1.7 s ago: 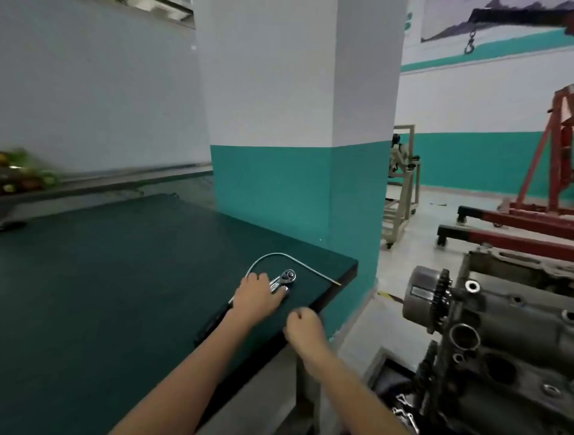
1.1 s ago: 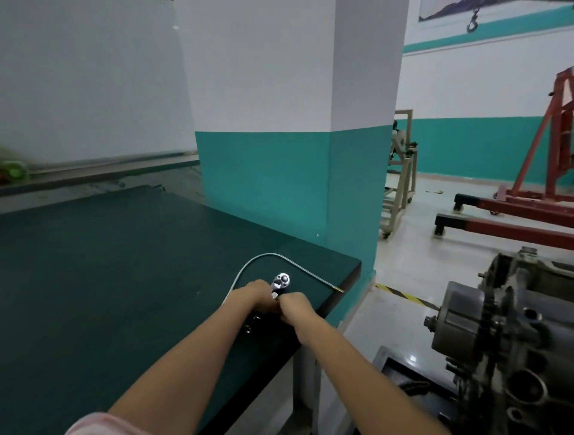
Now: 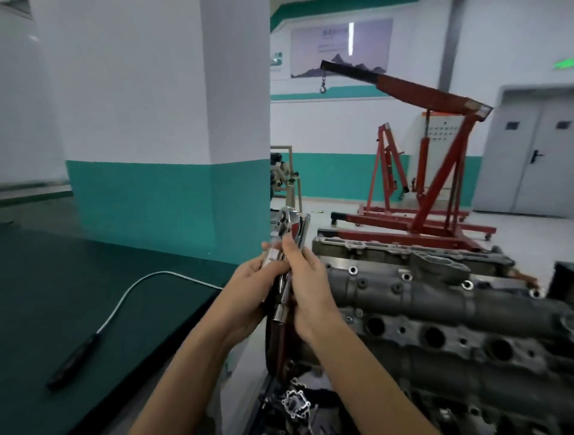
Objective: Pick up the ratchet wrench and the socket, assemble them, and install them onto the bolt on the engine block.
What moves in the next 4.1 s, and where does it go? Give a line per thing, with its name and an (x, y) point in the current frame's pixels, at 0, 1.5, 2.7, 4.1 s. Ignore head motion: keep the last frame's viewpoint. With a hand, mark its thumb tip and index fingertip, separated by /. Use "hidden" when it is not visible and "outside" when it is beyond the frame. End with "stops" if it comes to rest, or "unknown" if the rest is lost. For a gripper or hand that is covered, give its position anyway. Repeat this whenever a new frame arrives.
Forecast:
ratchet wrench with black and red handle: (278, 291) (423, 354) (433, 348) (355, 343)
long chrome extension bar: (292, 267) (498, 273) hidden (422, 263)
chrome socket: (272, 258) (410, 321) (429, 301) (495, 279)
left hand: (292, 261)/(302, 266) (424, 272)/(445, 301) (425, 268)/(459, 276) (365, 253)/(396, 275)
right hand: (280, 236)/(265, 248) (489, 254)/(478, 267) (414, 306)/(438, 313) (480, 286)/(496, 295)

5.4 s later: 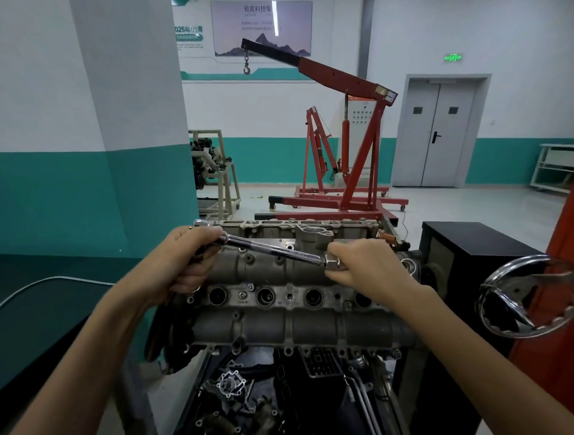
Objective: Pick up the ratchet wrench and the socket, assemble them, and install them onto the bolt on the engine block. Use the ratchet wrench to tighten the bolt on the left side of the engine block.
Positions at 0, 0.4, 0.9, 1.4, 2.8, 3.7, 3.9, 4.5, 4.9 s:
ratchet wrench with black and red handle: (178, 283) (173, 287) (78, 333) (119, 415) (242, 340) (183, 391) (264, 294) (265, 299) (252, 336)
long chrome extension bar: (274, 250) (268, 251) (206, 270) hidden hidden hidden hidden hidden hidden
chrome socket: (333, 261) (332, 262) (263, 283) hidden hidden hidden hidden hidden hidden
left hand: (223, 229)/(200, 254) (209, 233)/(190, 256) (151, 241)/(122, 279) (189, 282)/(171, 323) (199, 317)/(213, 306) (191, 310)/(197, 308) (210, 304)/(201, 311) (206, 313)/(199, 321) (202, 307)/(200, 312)
right hand: (319, 265)/(330, 256) (313, 267)/(331, 266) (243, 290)/(262, 288) (205, 295)/(207, 291) (170, 328)/(208, 339) (179, 281)/(175, 341) (157, 294)/(219, 316) (163, 294)/(219, 314) (161, 295)/(202, 325)

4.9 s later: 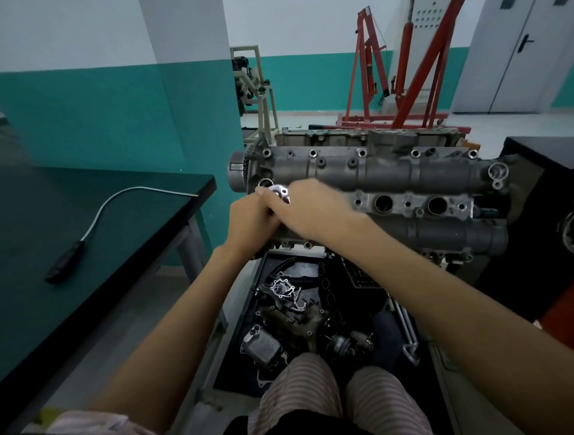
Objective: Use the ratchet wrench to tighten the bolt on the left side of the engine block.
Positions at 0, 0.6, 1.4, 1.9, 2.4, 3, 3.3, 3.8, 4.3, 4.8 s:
ratchet wrench with black and red handle: (336, 224) (347, 193) (323, 243) (335, 218) (349, 190) (310, 256) (351, 199) (344, 208) (346, 183) (344, 173)
left hand: (280, 203)/(279, 208) (282, 210)/(277, 210) (282, 204)/(273, 217) (281, 205)/(278, 212) (279, 203)/(275, 212) (276, 198)/(279, 213) (281, 211)/(276, 216) (279, 207)/(275, 220) (277, 205)/(271, 213) (281, 202)/(274, 212)
right hand: (253, 184)/(289, 213) (253, 183)/(300, 204) (257, 166)/(277, 220) (246, 179)/(284, 217) (246, 187)/(296, 205) (263, 175)/(267, 221) (248, 179)/(293, 208) (263, 208)/(287, 194) (281, 197)/(293, 186) (301, 200)/(298, 179)

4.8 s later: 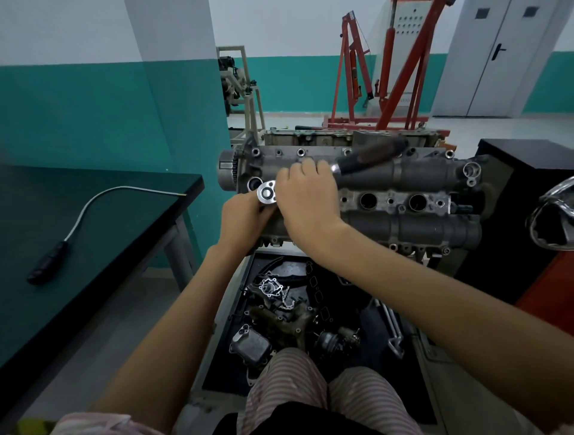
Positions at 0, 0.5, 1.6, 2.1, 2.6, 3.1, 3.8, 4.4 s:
ratchet wrench with black and red handle: (331, 170) (329, 163) (336, 199) (337, 186) (334, 174) (328, 166) (279, 259) (272, 262)
right hand: (290, 196)/(287, 176) (291, 192)/(288, 175) (284, 203)/(284, 188) (286, 198)/(284, 183) (287, 191)/(287, 183) (281, 192)/(284, 181) (236, 190)/(252, 225) (251, 174)/(256, 215)

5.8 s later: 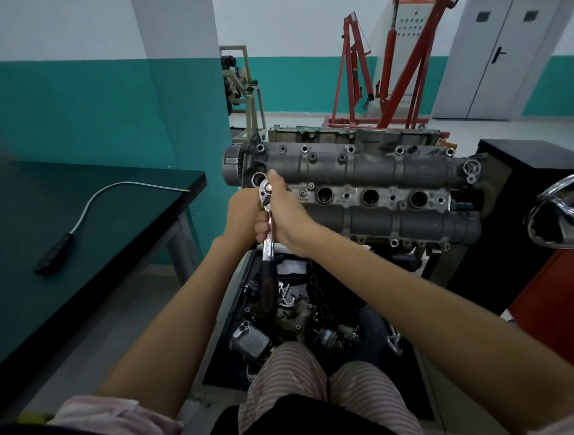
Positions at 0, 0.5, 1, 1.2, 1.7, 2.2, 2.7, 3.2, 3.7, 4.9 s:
ratchet wrench with black and red handle: (268, 251) (312, 236) (328, 228) (335, 213) (318, 233) (261, 250) (267, 250) (307, 239) (332, 215) (285, 247)
left hand: (266, 199)/(267, 210) (264, 198)/(266, 207) (271, 199)/(268, 211) (267, 197)/(266, 207) (266, 192)/(269, 206) (267, 196)/(268, 206) (267, 192)/(271, 199) (261, 190)/(269, 201) (270, 196)/(268, 198) (267, 194)/(271, 205)
right hand: (265, 172)/(260, 207) (252, 172)/(269, 195) (255, 183)/(277, 208) (252, 178)/(286, 197) (246, 176)/(276, 200) (257, 183)/(259, 202) (255, 181)/(260, 206) (245, 174)/(271, 201) (248, 170)/(283, 198) (253, 176)/(263, 200)

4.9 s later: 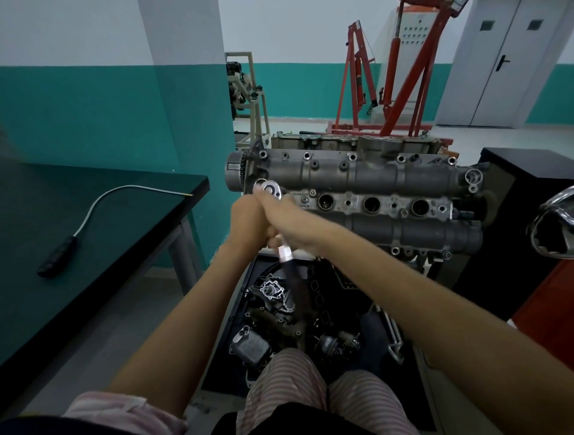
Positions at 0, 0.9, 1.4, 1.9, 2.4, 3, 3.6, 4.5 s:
ratchet wrench with black and red handle: (285, 254) (326, 235) (340, 210) (346, 186) (343, 169) (338, 210) (272, 261) (290, 258)
right hand: (255, 183)/(264, 206) (251, 178)/(279, 220) (261, 159)/(292, 200) (262, 187)/(304, 191) (307, 183)/(305, 173) (293, 206)/(294, 200) (256, 230)/(259, 232) (265, 229)/(267, 230)

